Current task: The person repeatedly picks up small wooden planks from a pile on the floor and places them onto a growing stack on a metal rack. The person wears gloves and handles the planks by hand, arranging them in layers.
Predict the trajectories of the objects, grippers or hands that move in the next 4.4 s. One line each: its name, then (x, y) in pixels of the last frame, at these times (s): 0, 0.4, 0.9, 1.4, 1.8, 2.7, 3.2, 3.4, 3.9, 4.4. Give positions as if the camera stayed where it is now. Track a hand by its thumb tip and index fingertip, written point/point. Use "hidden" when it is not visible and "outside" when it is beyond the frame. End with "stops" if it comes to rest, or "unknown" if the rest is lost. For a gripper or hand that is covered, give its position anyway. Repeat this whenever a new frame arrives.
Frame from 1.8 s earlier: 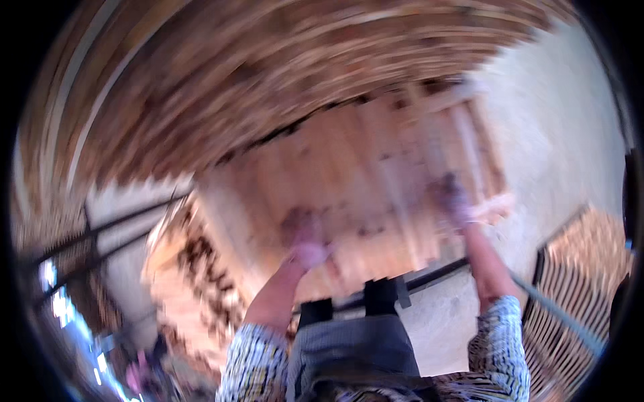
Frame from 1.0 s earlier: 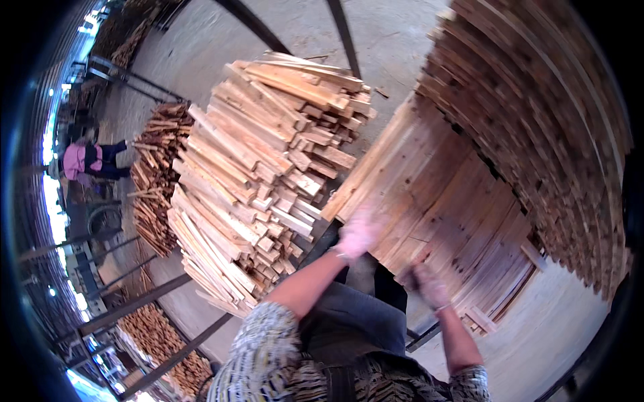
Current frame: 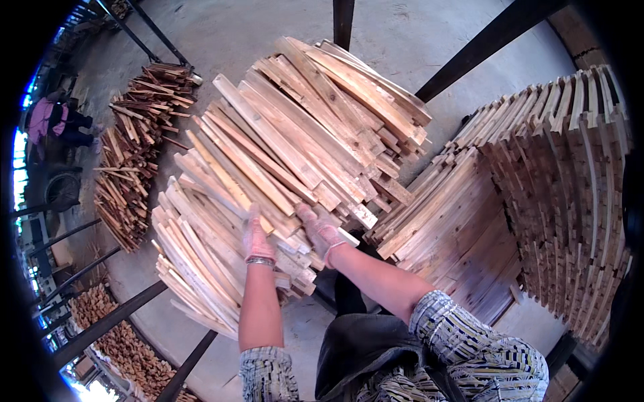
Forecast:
bundle of wooden planks: (252, 191) (284, 226) (324, 258) (385, 298) (540, 308) (526, 305) (501, 300) (493, 299) stops
left hand: (257, 203)/(258, 204) (304, 269)/(296, 265) (321, 284)/(327, 275) (319, 305)/(330, 289) (475, 328)/(469, 289) (499, 292)/(490, 279) (476, 261)/(467, 249) (468, 258)/(459, 241) (466, 256)/(457, 237) (460, 252)/(451, 235)
right hand: (303, 206)/(308, 210) (353, 265)/(344, 272) (350, 274)/(346, 267) (389, 336)/(379, 301) (491, 334)/(510, 286) (502, 318)/(498, 298) (491, 310)/(493, 312) (490, 304)/(497, 308) stops

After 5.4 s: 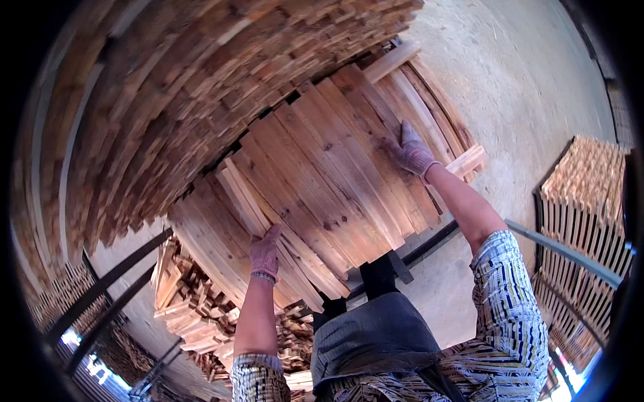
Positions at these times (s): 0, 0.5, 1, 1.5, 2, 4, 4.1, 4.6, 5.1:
bundle of wooden planks: (327, 196) (264, 249) (395, 121) (399, 115) (407, 136) (386, 145) stops
thin wooden strip: hidden hidden (300, 221) (300, 221) (287, 247) (473, 68) stops
left hand: (274, 228)/(269, 227) (272, 263)/(273, 255) (295, 242)/(268, 237) (292, 239)/(268, 233) (286, 241)/(281, 234) (310, 342)/(312, 339) (307, 344)/(309, 341) (256, 364)/(264, 357) (256, 355)/(272, 352)
right hand: (383, 139)/(399, 122) (281, 285)/(286, 240) (404, 163)/(420, 148) (416, 141)/(424, 125) (403, 140)/(412, 132) (353, 282)/(355, 270) (346, 299)/(348, 285) (247, 339)/(255, 327) (255, 349)/(262, 336)

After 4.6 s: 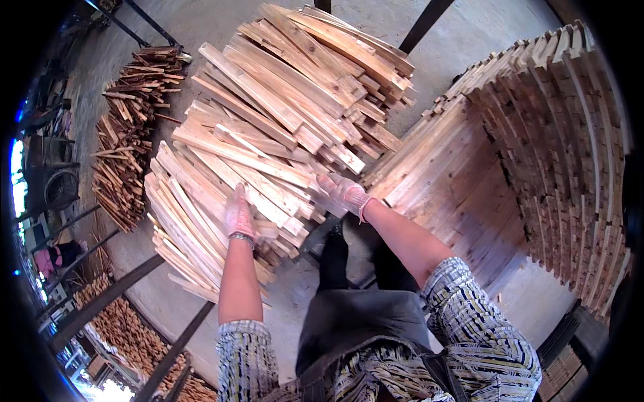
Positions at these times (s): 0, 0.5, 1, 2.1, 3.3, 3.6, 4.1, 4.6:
bundle of pale wooden planks: (252, 169) (237, 172) (239, 172) (319, 255) (515, 229) (511, 256) (491, 262) (491, 258)
left hand: (238, 191)/(238, 194) (255, 187)/(245, 203) (242, 191)/(251, 186) (273, 258)/(284, 245) (482, 258)/(485, 235) (496, 260)/(491, 250) (459, 225)/(451, 203) (461, 228)/(455, 206)
right hand: (316, 182)/(317, 184) (285, 192)/(292, 191) (272, 183)/(287, 188) (330, 275)/(310, 252) (487, 265)/(503, 243) (498, 274)/(492, 254) (495, 282)/(502, 285) (495, 279)/(502, 278)

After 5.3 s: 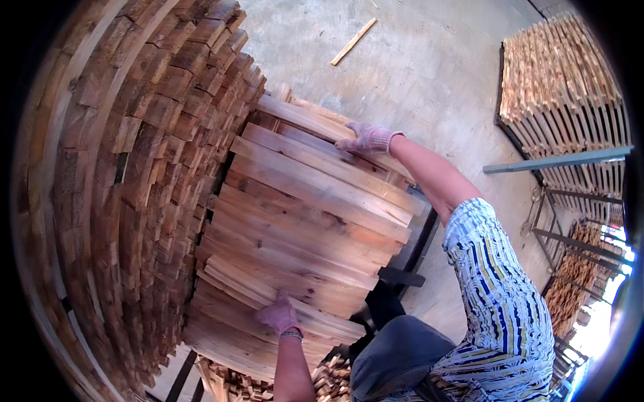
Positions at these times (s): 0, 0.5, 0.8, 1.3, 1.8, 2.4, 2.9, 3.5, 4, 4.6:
bundle of pale wooden planks: (312, 211) (310, 269) (345, 163) (342, 136) (338, 132) (346, 154) stops
left hand: (285, 289)/(265, 310) (296, 271)/(290, 263) (306, 260)/(261, 246) (307, 276)/(262, 258) (310, 276)/(265, 258) (316, 259)/(278, 239) (327, 381)/(322, 379) (337, 401)/outside (345, 400)/outside outside
right hand: (339, 149)/(345, 128) (320, 275)/(311, 237) (355, 186)/(351, 147) (347, 153)/(346, 123) (347, 118)/(352, 102) (343, 115)/(340, 103) (345, 351)/(326, 341) outside/(291, 390) outside/(272, 393) outside/(290, 396)

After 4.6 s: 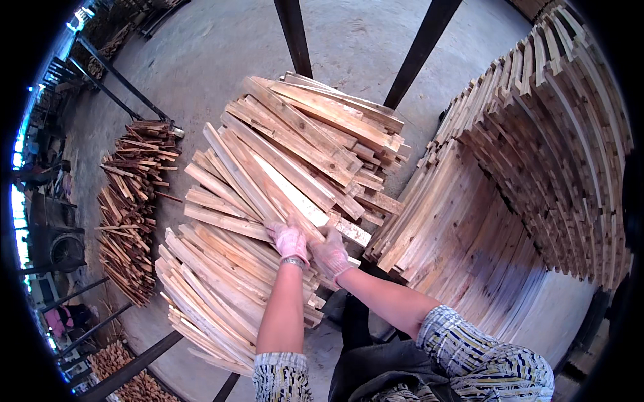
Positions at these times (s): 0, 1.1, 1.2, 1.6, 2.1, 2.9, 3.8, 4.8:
small bunch of wooden planks: (267, 183) (372, 272) (388, 260) (453, 248) (467, 279) (465, 220) (495, 228) (496, 223)
left hand: (294, 215)/(264, 224) (363, 304)/(341, 283) (384, 304)/(359, 280) (479, 305)/(470, 284) (482, 298)/(485, 261) (482, 223)/(489, 207) (472, 195)/(481, 185) (472, 194)/(485, 182)
right hand: (309, 236)/(323, 231) (420, 327)/(406, 299) (439, 334)/(424, 297) (486, 321)/(497, 281) (490, 300)/(506, 278) (491, 310)/(495, 302) (528, 271)/(530, 263) (489, 306)/(496, 296)

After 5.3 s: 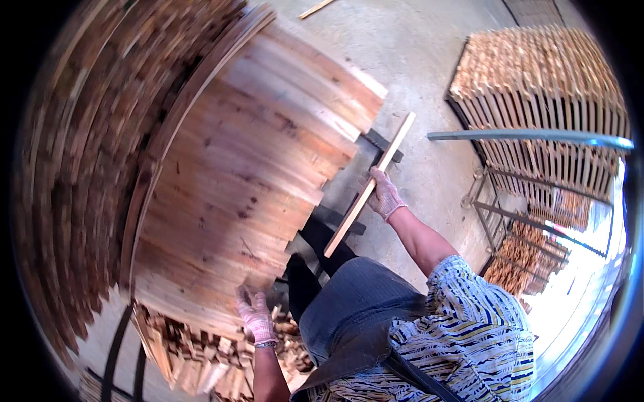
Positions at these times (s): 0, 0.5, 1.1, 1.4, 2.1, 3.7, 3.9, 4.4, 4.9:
narrow wooden plank: (370, 184) (352, 191) (330, 176) (258, 312) (275, 296) hidden hidden hidden hidden
bunch of pale and orange planks: hidden hidden hidden hidden hidden (299, 373) (298, 374) outside (243, 371)
left hand: (259, 293)/(240, 284) (280, 303)/(268, 296) (302, 284)/(280, 263) (273, 285)/(271, 279) (266, 295)/(270, 280) (307, 373)/(297, 364) (297, 377)/(287, 367) outside/(263, 400) (232, 376)/(223, 355)
right hand: (371, 165)/(369, 165) (356, 160)/(342, 164) (329, 170)/(324, 171) (278, 294)/(265, 287) (287, 310)/(268, 301) (303, 379)/(293, 364) (304, 386)/(294, 369) outside/(254, 397) (247, 365)/(216, 355)

